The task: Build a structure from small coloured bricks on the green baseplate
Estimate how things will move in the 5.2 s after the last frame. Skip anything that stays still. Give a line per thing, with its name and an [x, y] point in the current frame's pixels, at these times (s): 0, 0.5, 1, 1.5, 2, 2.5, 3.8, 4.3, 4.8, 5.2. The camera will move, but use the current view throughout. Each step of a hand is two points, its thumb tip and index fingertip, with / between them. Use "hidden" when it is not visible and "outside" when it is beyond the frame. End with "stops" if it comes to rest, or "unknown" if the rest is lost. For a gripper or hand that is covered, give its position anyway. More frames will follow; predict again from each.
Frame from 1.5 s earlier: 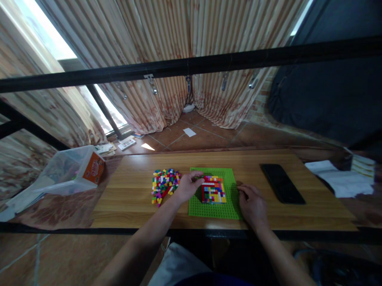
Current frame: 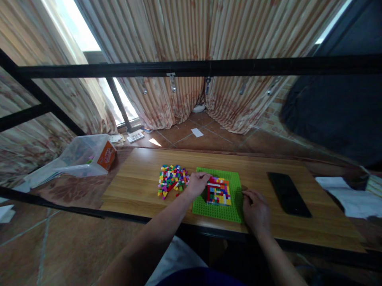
small red brick: hidden hidden hidden [181, 188] [207, 182] [211, 181] stops
left hand: [211, 176]/[214, 181] [188, 182]/[193, 181] [171, 190]/[171, 190] [183, 190]/[184, 188] [205, 184]/[209, 184] [208, 182]/[213, 184] [207, 183]/[210, 183] [207, 181]/[210, 183] [210, 179]/[212, 176] [210, 180]/[214, 178]
right hand: [247, 197]/[242, 194] [247, 198]/[243, 195] [247, 199]/[243, 195] [247, 197]/[242, 194] [247, 196]/[241, 194] [246, 195]/[241, 193] [218, 186]/[216, 182] [219, 182]/[216, 182] [216, 181]/[217, 177] [215, 181]/[217, 177]

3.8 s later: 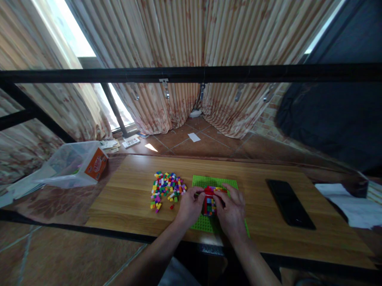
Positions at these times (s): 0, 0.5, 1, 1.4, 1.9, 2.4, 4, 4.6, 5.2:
small yellow brick: hidden hidden hidden hidden hidden hidden hidden [231, 205] [220, 191]
left hand: [203, 193]/[206, 192] [204, 190]/[207, 193] [206, 189]/[209, 185] [206, 189]/[211, 186] stops
right hand: [215, 196]/[213, 192] [216, 192]/[213, 192] [213, 191]/[214, 185] [212, 191]/[214, 186] [213, 192]/[214, 186] [213, 192]/[214, 186] [180, 202]/[175, 200] [235, 200]/[230, 198] [222, 191]/[221, 192]

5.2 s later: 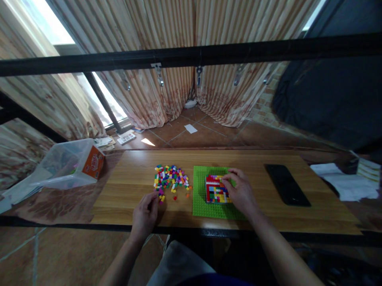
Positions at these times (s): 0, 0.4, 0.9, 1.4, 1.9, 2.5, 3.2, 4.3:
small green brick: hidden hidden hidden [176, 186] [175, 187] [226, 182] [230, 178] [228, 179]
left hand: [158, 199]/[160, 196] [158, 200]/[160, 196] [160, 201]/[162, 193] [162, 198]/[165, 189] stops
right hand: [223, 179]/[222, 180] [221, 179]/[218, 175] [225, 180]/[223, 174] [180, 188]/[174, 187] [179, 190]/[174, 190] [230, 183]/[226, 182] [230, 181]/[230, 176] [231, 180]/[229, 174]

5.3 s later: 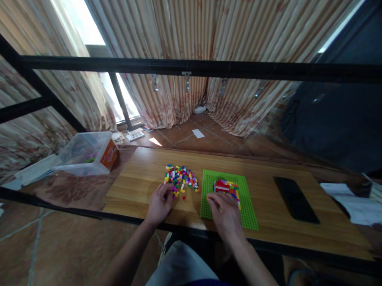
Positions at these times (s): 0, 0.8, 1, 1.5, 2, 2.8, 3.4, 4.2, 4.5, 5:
small white brick: hidden hidden hidden hidden hidden hidden hidden [175, 194] [179, 193] [227, 192]
left hand: [172, 191]/[175, 188] [172, 191]/[175, 188] [172, 192]/[175, 188] [171, 193]/[175, 189] [171, 193]/[175, 189] [170, 194]/[176, 190] [171, 194]/[176, 191] [175, 198]/[178, 195] stops
right hand: [209, 197]/[205, 198] [219, 186]/[219, 186] [220, 186]/[219, 187] [220, 192]/[216, 188] [223, 196]/[216, 187] [227, 199]/[217, 188] [187, 191]/[179, 190] [178, 195]/[173, 196] [183, 196]/[176, 191] [229, 195]/[224, 192]

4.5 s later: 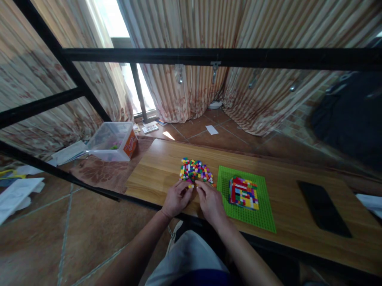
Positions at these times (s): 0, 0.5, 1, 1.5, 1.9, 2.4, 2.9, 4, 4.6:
small white brick: [195, 185] [246, 189] [237, 183] [241, 185] hidden hidden hidden hidden hidden
left hand: [192, 189]/[194, 187] [191, 188]/[193, 186] [190, 187]/[192, 185] [190, 187]/[192, 185] [191, 187]/[192, 185] [191, 187]/[193, 184] [215, 196]/[221, 193] [211, 201]/[214, 200] [213, 201]/[216, 199]
right hand: [200, 188]/[193, 183] [248, 193]/[242, 189] [240, 184]/[235, 183] [243, 185]/[240, 181] [239, 179]/[242, 175] [240, 179]/[240, 176] [224, 197]/[217, 188] [245, 184]/[240, 183] [240, 183]/[240, 180]

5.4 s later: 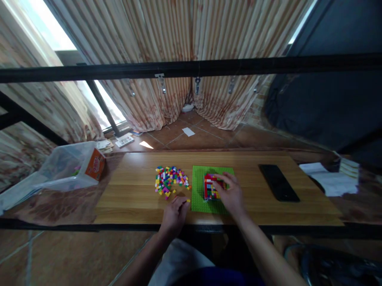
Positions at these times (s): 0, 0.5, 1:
small yellow brick: [188, 201] [202, 192] [216, 183]
left hand: [188, 203]/[191, 203] [201, 212]/[199, 224] [204, 203]/[201, 191]
right hand: [214, 182]/[213, 177] [203, 214]/[193, 210] [218, 183]/[215, 182]

